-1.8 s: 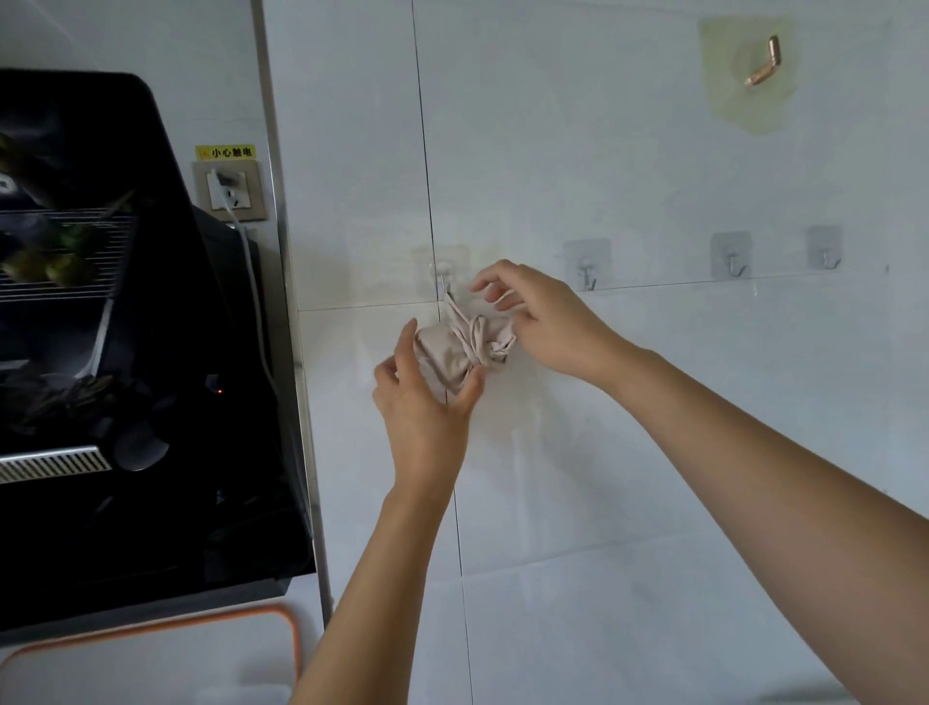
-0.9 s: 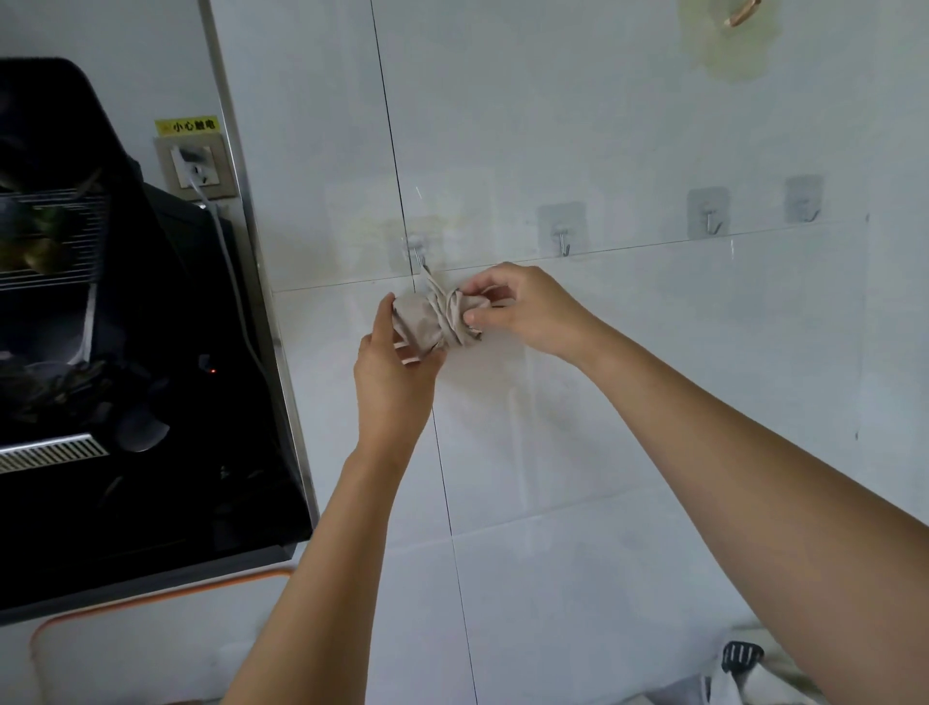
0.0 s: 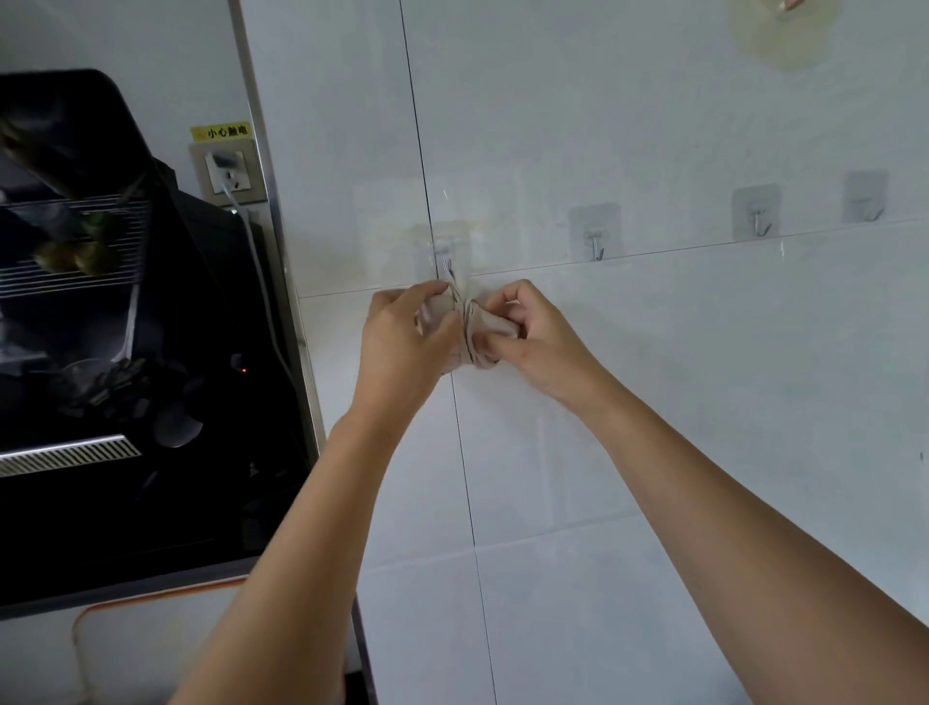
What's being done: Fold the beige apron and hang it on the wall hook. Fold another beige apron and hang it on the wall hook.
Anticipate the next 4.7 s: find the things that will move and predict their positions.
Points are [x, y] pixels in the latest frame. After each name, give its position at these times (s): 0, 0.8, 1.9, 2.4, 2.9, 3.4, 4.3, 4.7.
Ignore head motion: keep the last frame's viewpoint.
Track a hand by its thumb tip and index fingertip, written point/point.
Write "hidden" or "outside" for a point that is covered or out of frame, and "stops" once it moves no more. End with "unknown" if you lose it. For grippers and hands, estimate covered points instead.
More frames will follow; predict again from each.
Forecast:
tied beige apron bundle: [466, 329] [483, 332] [468, 335] [517, 394] stops
left hand: [451, 311]/[447, 273] [478, 379]/[456, 310] [467, 374]/[426, 292] [467, 552]/[431, 495] outside outside outside outside
right hand: [474, 342]/[487, 314] [480, 325]/[482, 301] [511, 365]/[498, 305] [560, 552]/[552, 516] outside outside outside outside

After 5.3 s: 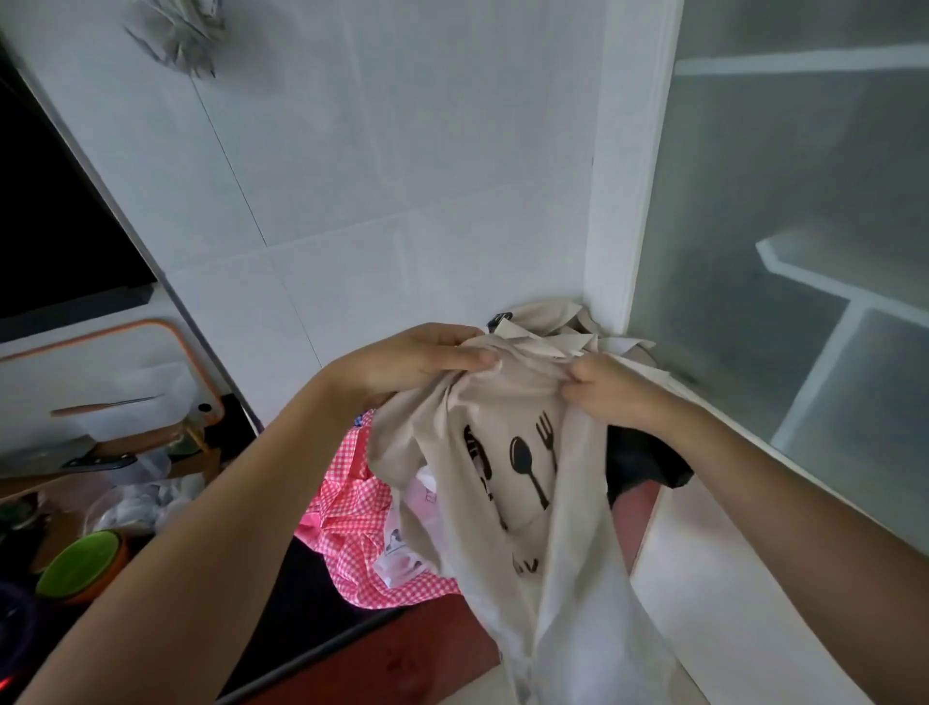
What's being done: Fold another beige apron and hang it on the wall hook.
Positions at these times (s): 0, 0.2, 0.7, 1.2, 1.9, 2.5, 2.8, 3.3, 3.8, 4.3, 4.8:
beige apron with COOKING utensil print: [515, 487] [517, 467] [540, 314] [543, 330] [483, 491] [459, 500] [408, 446] [438, 472] [444, 470] [442, 477] [452, 493]
left hand: [496, 364]/[498, 373] [442, 418]/[442, 406] [366, 167]/[375, 163] [340, 334]/[315, 323] [377, 489]/[379, 481] [368, 419]/[367, 435] [299, 369]/[310, 348] [441, 539]/[410, 476] [441, 541]/[410, 477] [445, 557]/[440, 590] [427, 643]/[449, 655]
right hand: [565, 387]/[577, 404] [573, 359]/[543, 359] [703, 140]/[687, 140] [563, 399]/[552, 391] [449, 447]/[447, 435] [477, 427]/[483, 427] [477, 333]/[472, 334] [500, 414]/[491, 403] [468, 638]/[485, 666] [511, 623]/[501, 622] [563, 609]/[529, 598]

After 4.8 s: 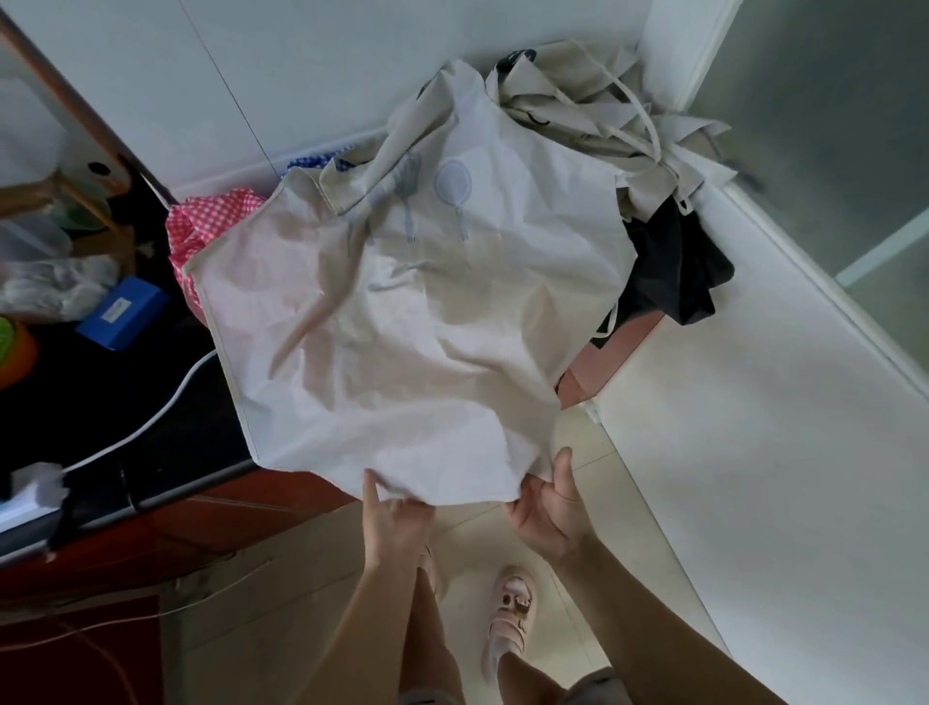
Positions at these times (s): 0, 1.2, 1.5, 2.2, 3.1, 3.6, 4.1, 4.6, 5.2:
beige apron with COOKING utensil print: [428, 305] [444, 313] [429, 249] [417, 255] [456, 336] [449, 346] [419, 300] [436, 331] [424, 260]
right hand: [544, 438]/[507, 423] [753, 266]/[743, 274] [652, 45]/[645, 52] [505, 331]/[461, 256] [529, 391]/[535, 379] [497, 239]/[503, 210] [463, 116]/[462, 121] [512, 296]/[500, 256] [569, 87]/[569, 88]

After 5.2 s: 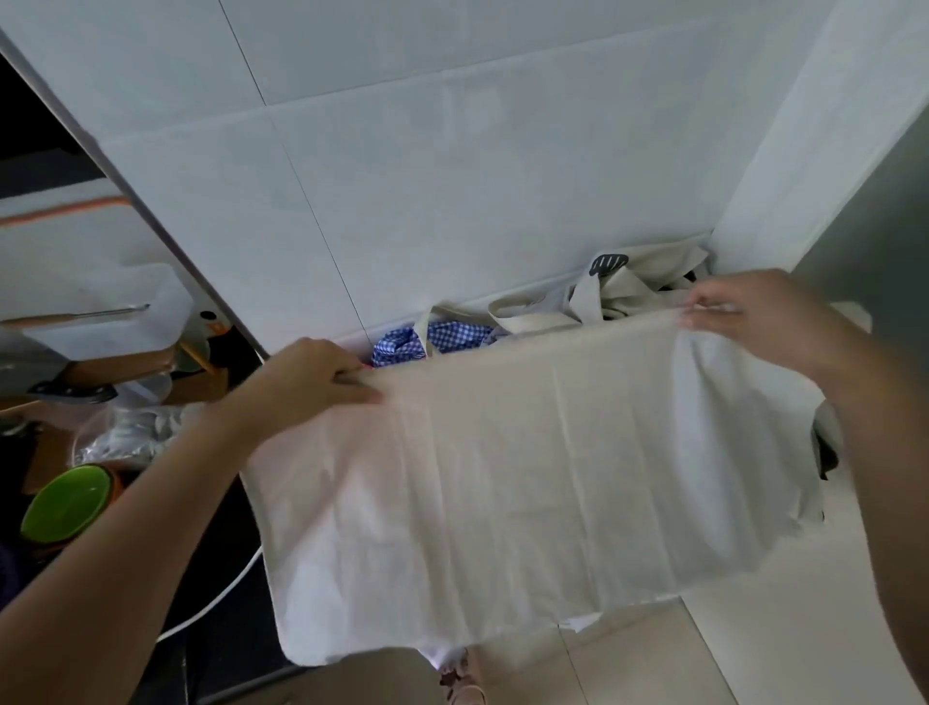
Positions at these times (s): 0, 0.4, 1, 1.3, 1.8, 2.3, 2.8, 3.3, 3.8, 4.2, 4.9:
beige apron with COOKING utensil print: [530, 487] [513, 465] [524, 456] [534, 456] [564, 463] [564, 475] [556, 478] [566, 507] [558, 549] [547, 562] [534, 525]
left hand: [380, 399]/[333, 398] [372, 368]/[368, 340] [531, 474]/[496, 409] [526, 471]/[508, 411] [546, 475]/[503, 417] [511, 456]/[483, 425] [350, 590]/[346, 642] [321, 639]/[336, 685] [514, 669]/[498, 588] [427, 673]/[439, 642] [344, 481]/[333, 485]
right hand: [679, 321]/[679, 323] [616, 320]/[615, 325] [746, 524]/[791, 530] [768, 542]/[762, 534] [922, 480]/[913, 473] [683, 571]/[669, 593] [636, 568]/[621, 573] [647, 574]/[633, 570] [618, 657]/[617, 662] [782, 649]/[788, 660] [800, 454]/[770, 501]

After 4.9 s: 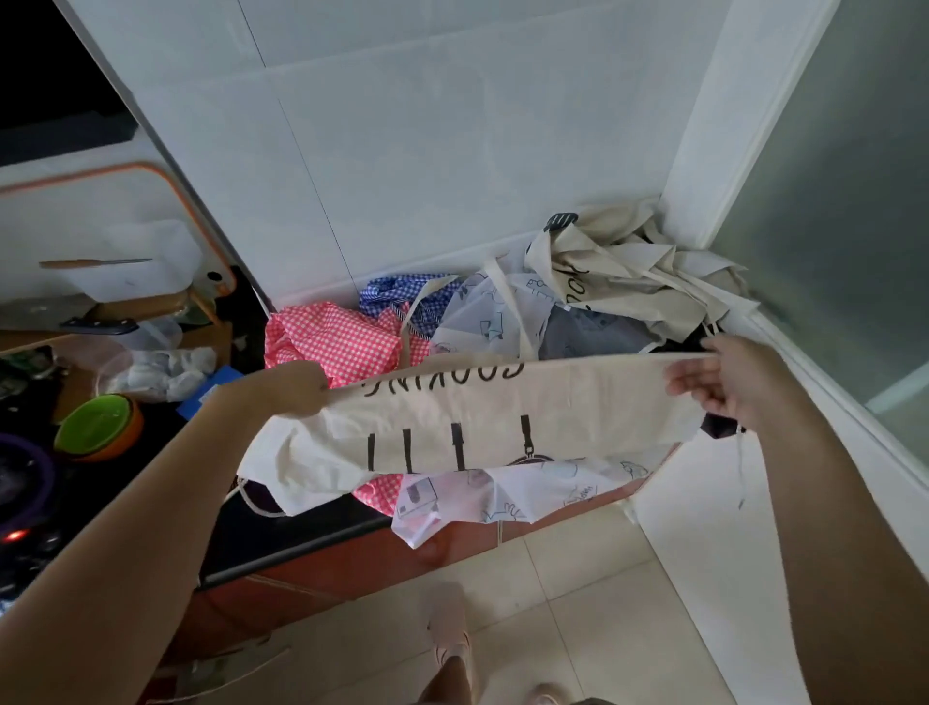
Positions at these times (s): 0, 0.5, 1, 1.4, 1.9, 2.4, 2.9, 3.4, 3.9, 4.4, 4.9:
beige apron with COOKING utensil print: [486, 414] [477, 403] [482, 409] [510, 401] [497, 408] [500, 409] [511, 414] [506, 426] [469, 402] [420, 440] [417, 443]
left hand: [331, 388]/[322, 396] [376, 378]/[363, 395] [380, 375]/[370, 387] [419, 378]/[399, 386] [424, 464]/[429, 496] [382, 456]/[388, 455] [452, 454]/[425, 485] [520, 432]/[508, 394] [476, 364]/[486, 374] [339, 442]/[345, 442] [326, 440]/[320, 435]
right hand: [696, 344]/[670, 379] [631, 383]/[635, 406] [654, 412]/[671, 428] [715, 363]/[716, 370] [621, 416]/[614, 434] [648, 392]/[644, 390] [643, 405]/[637, 403] [650, 402]/[645, 399] [519, 334]/[514, 313] [430, 491]/[394, 451] [522, 508]/[465, 464]

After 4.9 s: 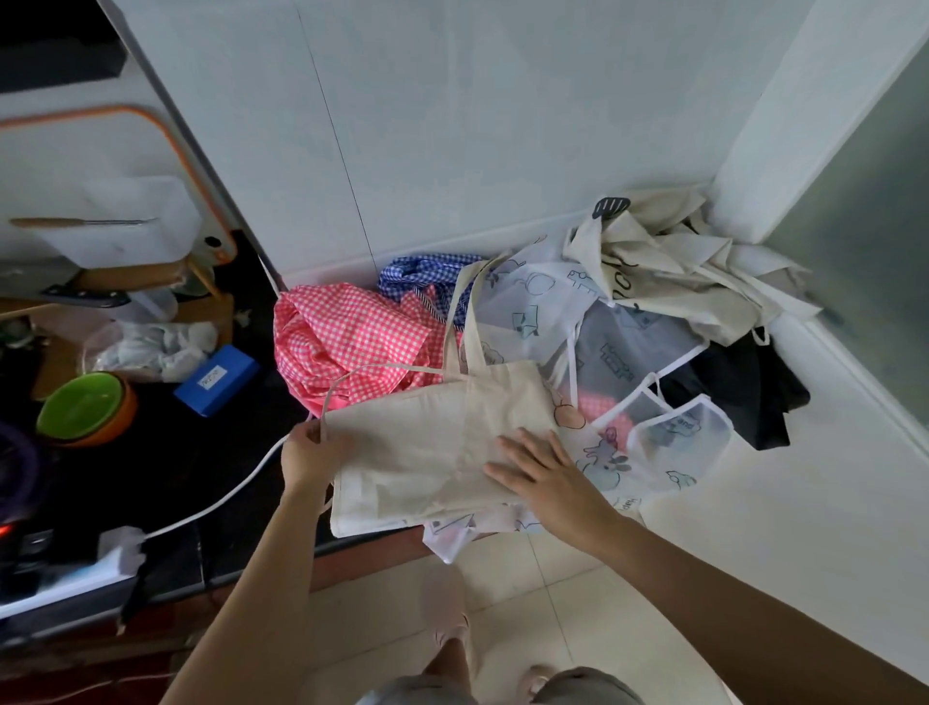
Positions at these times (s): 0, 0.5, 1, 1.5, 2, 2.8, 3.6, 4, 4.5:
beige apron with COOKING utensil print: [443, 443] [468, 444] [505, 461] [518, 445] [508, 438] [564, 419] [638, 418] [571, 331] [560, 353]
left hand: [343, 437]/[337, 430] [304, 421]/[243, 426] [500, 526]/[511, 462] [471, 455]/[467, 471] [445, 446]/[442, 414] [575, 407]/[579, 416] [626, 404]/[647, 409] [552, 301]/[550, 296] [543, 319]/[551, 314]
right hand: [554, 518]/[495, 468] [591, 465]/[545, 425] [623, 505]/[592, 466] [606, 427]/[597, 415] [588, 402]/[601, 420] [674, 307]/[629, 327] [638, 407]/[653, 381] [603, 510]/[595, 472] [656, 437]/[622, 431]

